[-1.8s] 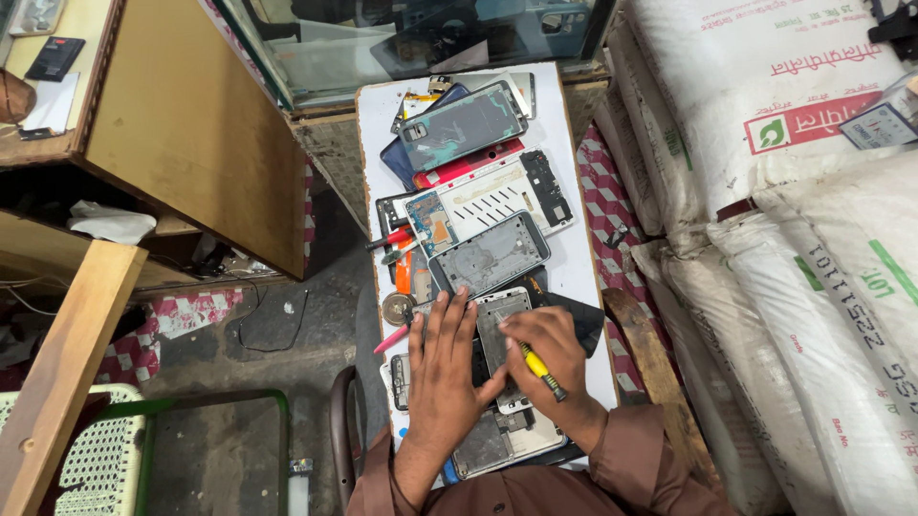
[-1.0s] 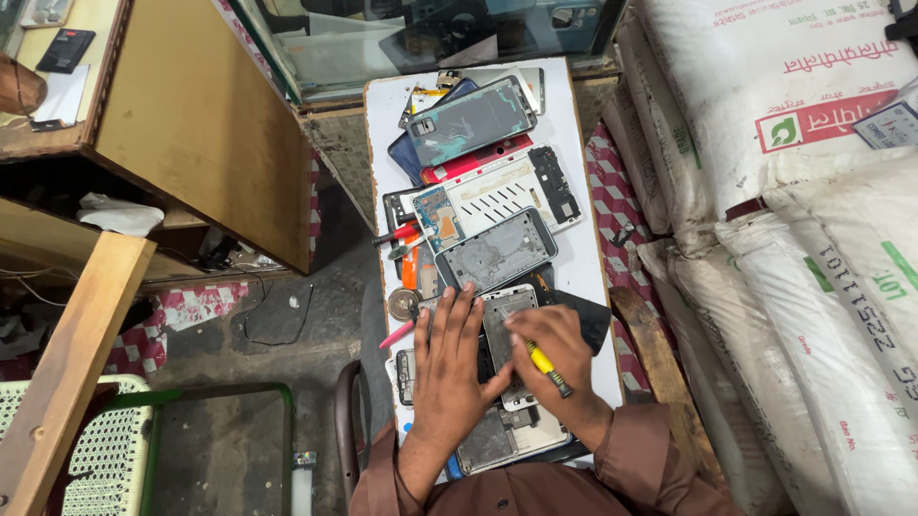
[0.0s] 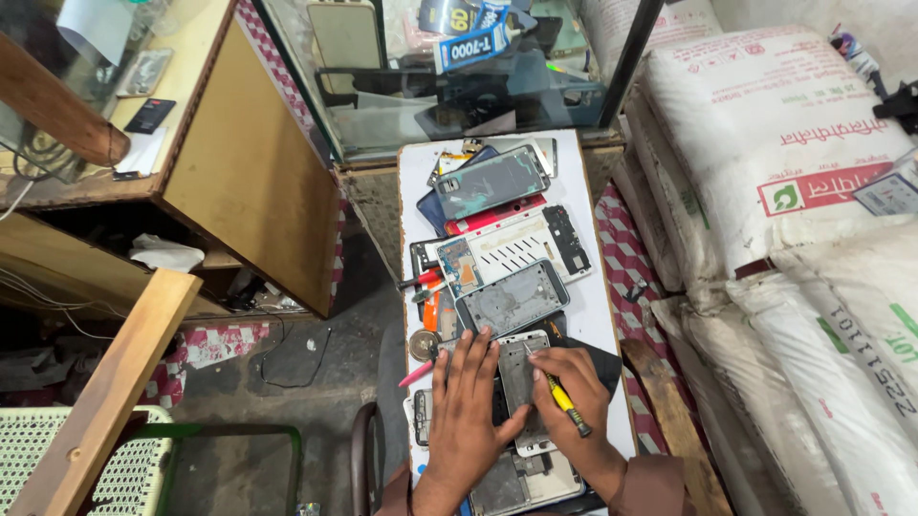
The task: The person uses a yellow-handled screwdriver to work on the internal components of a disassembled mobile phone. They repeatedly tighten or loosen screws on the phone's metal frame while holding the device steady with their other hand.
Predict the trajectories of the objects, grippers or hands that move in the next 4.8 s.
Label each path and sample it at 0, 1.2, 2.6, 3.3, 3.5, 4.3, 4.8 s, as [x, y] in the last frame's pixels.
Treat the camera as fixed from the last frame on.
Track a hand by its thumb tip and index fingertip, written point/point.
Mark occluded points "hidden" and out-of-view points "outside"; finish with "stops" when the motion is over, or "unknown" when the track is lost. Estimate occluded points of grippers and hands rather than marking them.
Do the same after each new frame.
yellow-handled screwdriver: [561, 397] [559, 402] [574, 411] [568, 419] [570, 416] [567, 410] [554, 413]
right hand: [535, 377]/[531, 362] [534, 382]/[528, 369] [545, 384]/[542, 372] [542, 399]/[539, 383] [545, 396]/[541, 381] [540, 392]/[537, 375] [530, 391]/[527, 377]

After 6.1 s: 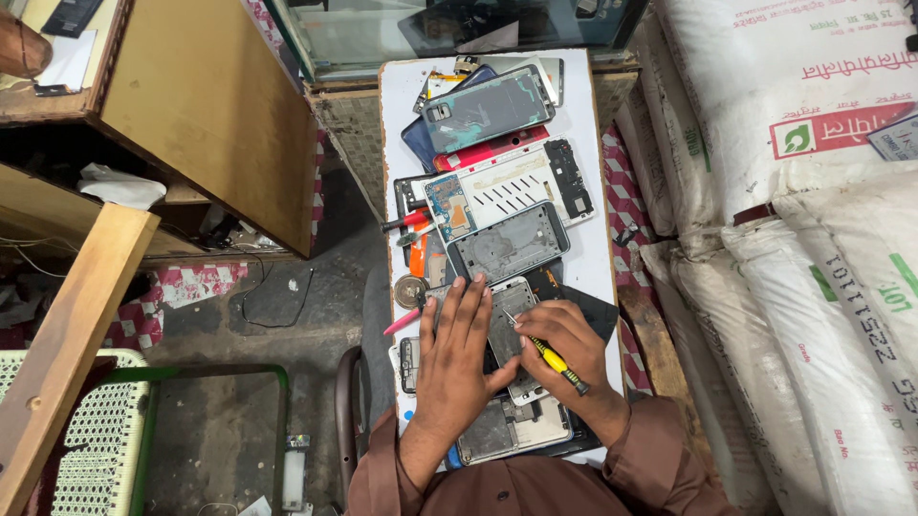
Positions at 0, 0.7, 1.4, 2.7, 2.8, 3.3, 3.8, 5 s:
yellow-handled screwdriver: [554, 360] [555, 357] [557, 357] [552, 357] [545, 367] [540, 375] [544, 370] [546, 357]
right hand: [525, 338]/[521, 326] [526, 338]/[522, 325] [527, 338]/[522, 326] [524, 340]/[522, 327] [521, 345]/[519, 332] [516, 355]/[514, 340] [520, 348]/[518, 335] [519, 343]/[516, 327]

